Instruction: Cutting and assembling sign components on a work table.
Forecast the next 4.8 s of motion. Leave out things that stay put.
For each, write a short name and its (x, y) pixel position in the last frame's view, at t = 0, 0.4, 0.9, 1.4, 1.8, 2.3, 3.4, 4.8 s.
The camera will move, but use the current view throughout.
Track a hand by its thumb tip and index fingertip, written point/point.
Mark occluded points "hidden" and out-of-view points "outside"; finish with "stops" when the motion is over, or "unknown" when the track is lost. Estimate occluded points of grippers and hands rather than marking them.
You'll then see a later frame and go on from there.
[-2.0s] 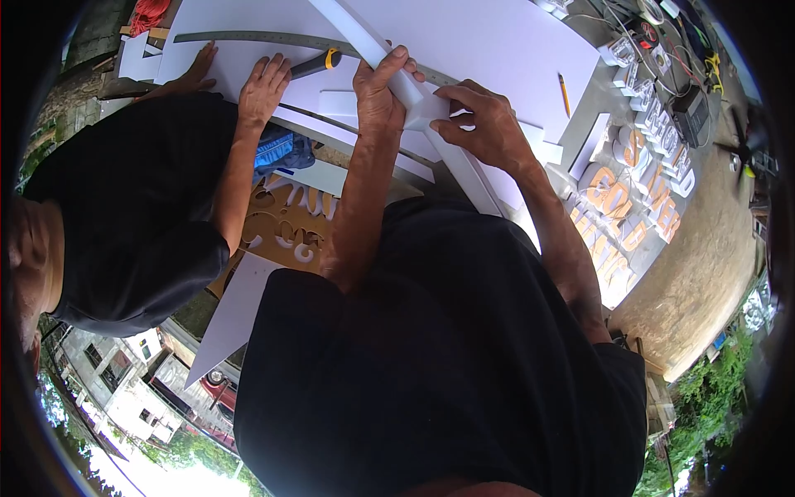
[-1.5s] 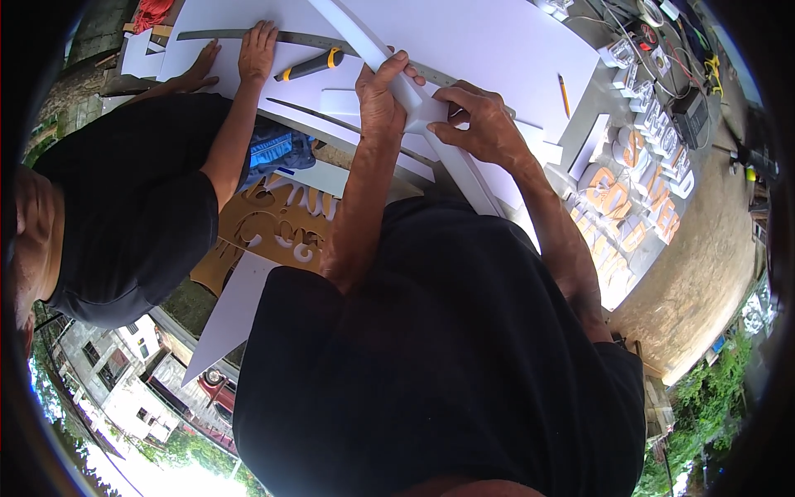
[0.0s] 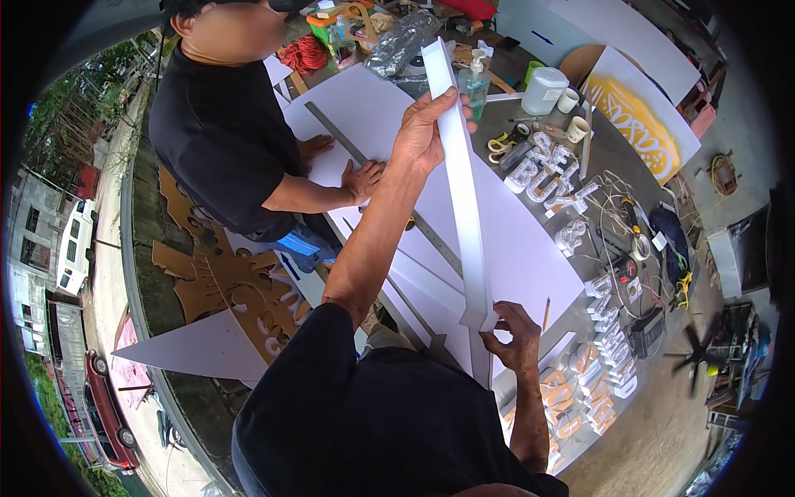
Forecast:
long tapered white sign piece with diamond center and tan face: (477, 313) (472, 321) (471, 322) (473, 300) (494, 301) (460, 285) (477, 280) (464, 295)
left hand: (451, 91)/(456, 90) (456, 98)/(457, 98) (445, 95)/(448, 95) (534, 109)/(525, 95) (613, 210)/(600, 177) (571, 294)/(576, 281) (553, 318)/(575, 311) (555, 305)/(562, 295)
right hand: (484, 328)/(492, 307) (479, 336)/(487, 315) (477, 338)/(488, 314) (469, 323)/(480, 301) (434, 312)/(447, 285) (592, 325)/(585, 288) (610, 346)/(606, 327) (586, 315)/(601, 287)

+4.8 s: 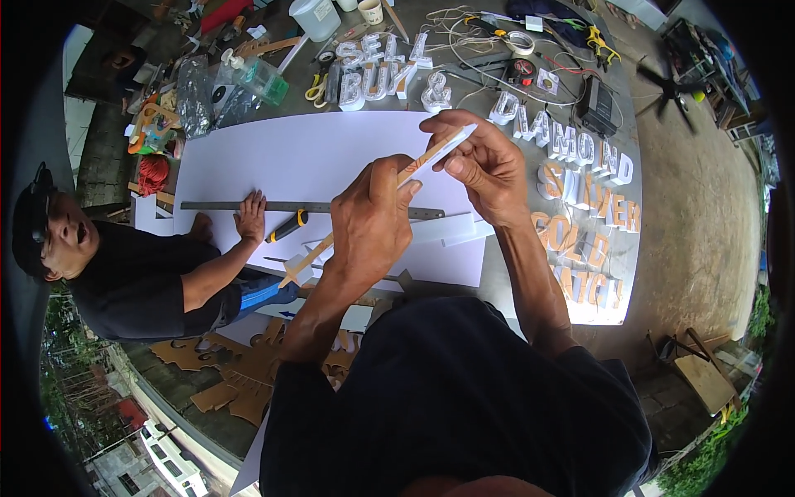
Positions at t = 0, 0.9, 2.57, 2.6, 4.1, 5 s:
long tapered white sign piece with diamond center and tan face: (301, 265) (334, 211) (371, 185) (371, 184) (366, 184) (363, 186)
left hand: (414, 183)/(404, 171) (132, 109)/(135, 102) (234, 207)/(254, 191) (235, 207)/(255, 190) (328, 179)/(340, 172) (328, 182)/(335, 174)
right hand: (449, 163)/(442, 123) (383, 253)/(378, 231) (404, 200)/(408, 191) (405, 200)/(408, 190) (404, 200)/(406, 190) (421, 212)/(429, 191)

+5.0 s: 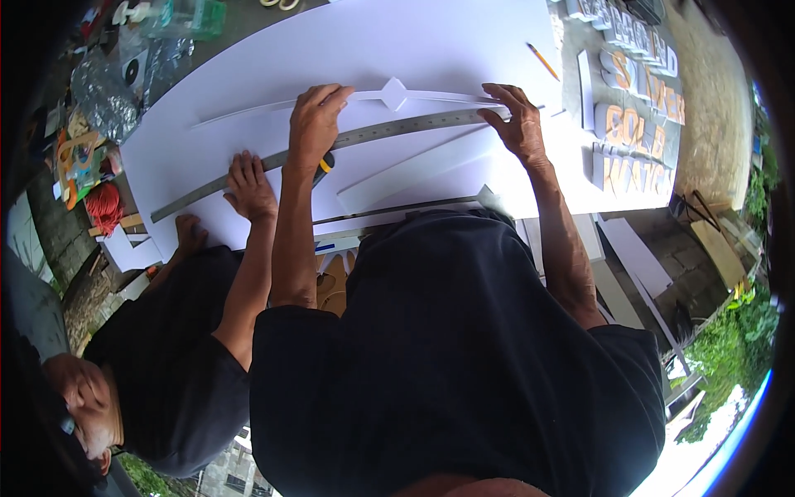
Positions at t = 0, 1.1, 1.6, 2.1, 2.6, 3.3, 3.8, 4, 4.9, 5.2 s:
right hand: (480, 113)/(485, 86) (492, 112)/(495, 103) (467, 116)/(471, 97) (458, 109)/(457, 98) (458, 109)/(458, 100) (416, 110)/(416, 83) (428, 93)/(423, 84) (436, 97)/(426, 90) (440, 94)/(446, 85) (441, 101)/(445, 95)

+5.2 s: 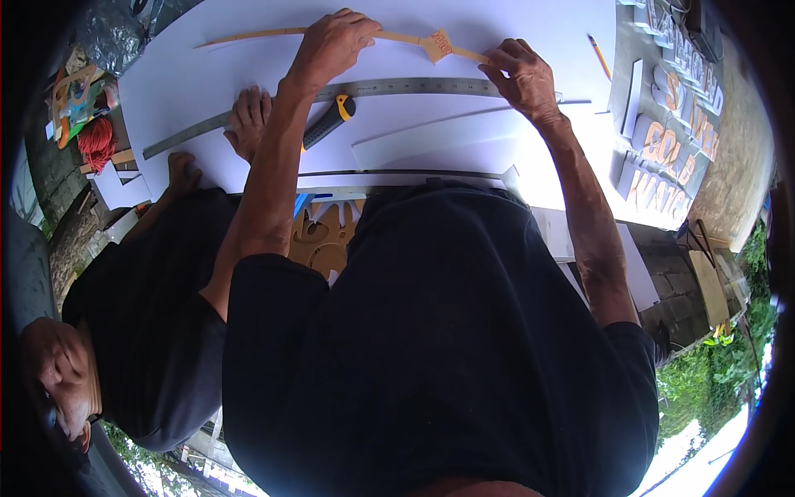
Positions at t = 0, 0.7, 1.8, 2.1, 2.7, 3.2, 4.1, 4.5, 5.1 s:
left hand: (364, 39)/(373, 26) (359, 46)/(372, 36) (361, 40)/(376, 31) (362, 39)/(375, 26) (363, 35)/(377, 25) (317, 34)/(337, 24) (301, 40)/(317, 31) (236, 53)/(249, 38) (226, 58)/(237, 44)
right hand: (483, 66)/(488, 61) (491, 78)/(493, 68) (494, 74)/(495, 64) (495, 65)/(496, 57) (495, 62)/(493, 54) (503, 64)/(502, 59) stops

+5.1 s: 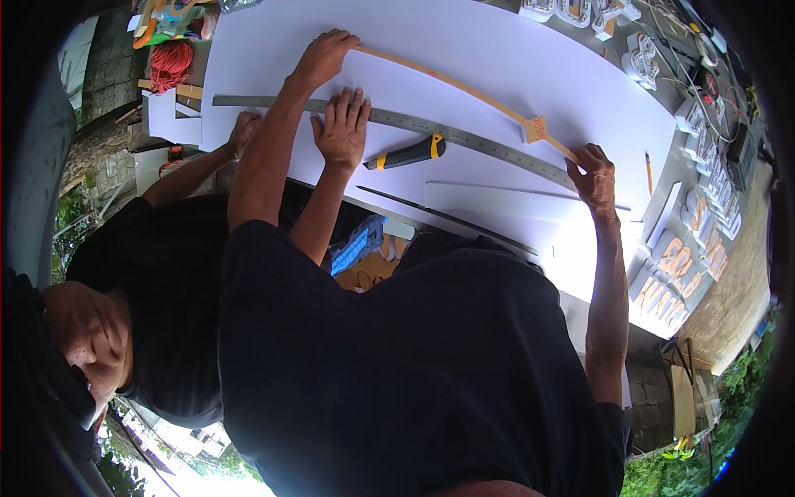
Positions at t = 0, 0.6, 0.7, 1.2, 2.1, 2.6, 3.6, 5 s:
long tapered white sign piece with diamond center and tan face: (534, 129) (529, 126) (530, 127) (526, 126) (528, 128) (520, 135) (525, 146) (524, 128)
left hand: (339, 52)/(355, 44) (333, 50)/(351, 41) (333, 51)/(349, 43) (332, 48)/(348, 42) (346, 57)/(364, 30) (480, 125)/(498, 108) (490, 124)/(496, 116) (489, 106)/(496, 100)
right hand: (571, 160)/(573, 155) (569, 159)/(570, 153) (568, 160)/(569, 153) (566, 160)/(568, 153) (569, 159)/(572, 155) (559, 165)/(564, 164) (567, 177)/(571, 174) (579, 165)/(583, 156)

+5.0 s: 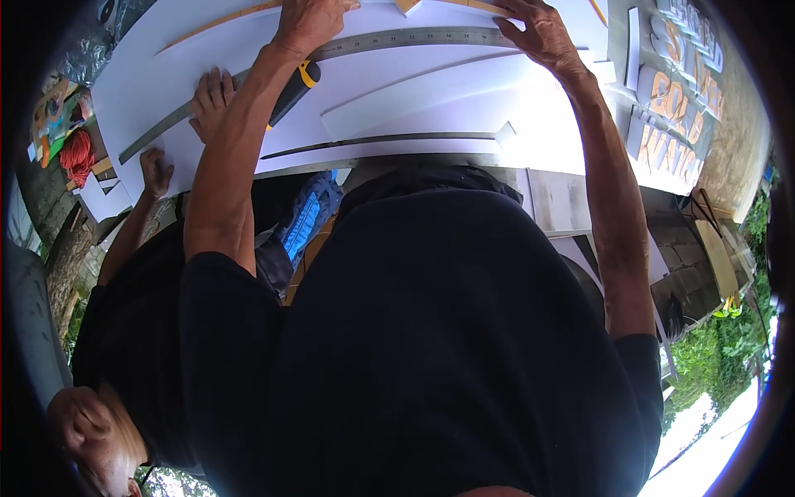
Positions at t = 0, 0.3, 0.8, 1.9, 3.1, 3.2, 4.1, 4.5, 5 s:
left hand: (355, 3)/outside (354, 3)/outside (349, 0)/outside (344, 9)/outside (342, 17)/(358, 4) (342, 17)/(358, 4) (346, 13)/(359, 3) (352, 4)/outside (342, 1)/outside
right hand: (499, 18)/(500, 7) (505, 20)/(504, 9) (539, 31)/(529, 15) (524, 38)/(527, 26) (526, 53)/(527, 35) (526, 53)/(527, 35) (517, 49)/(526, 29) (511, 21)/(508, 12) (525, 21)/(512, 15)

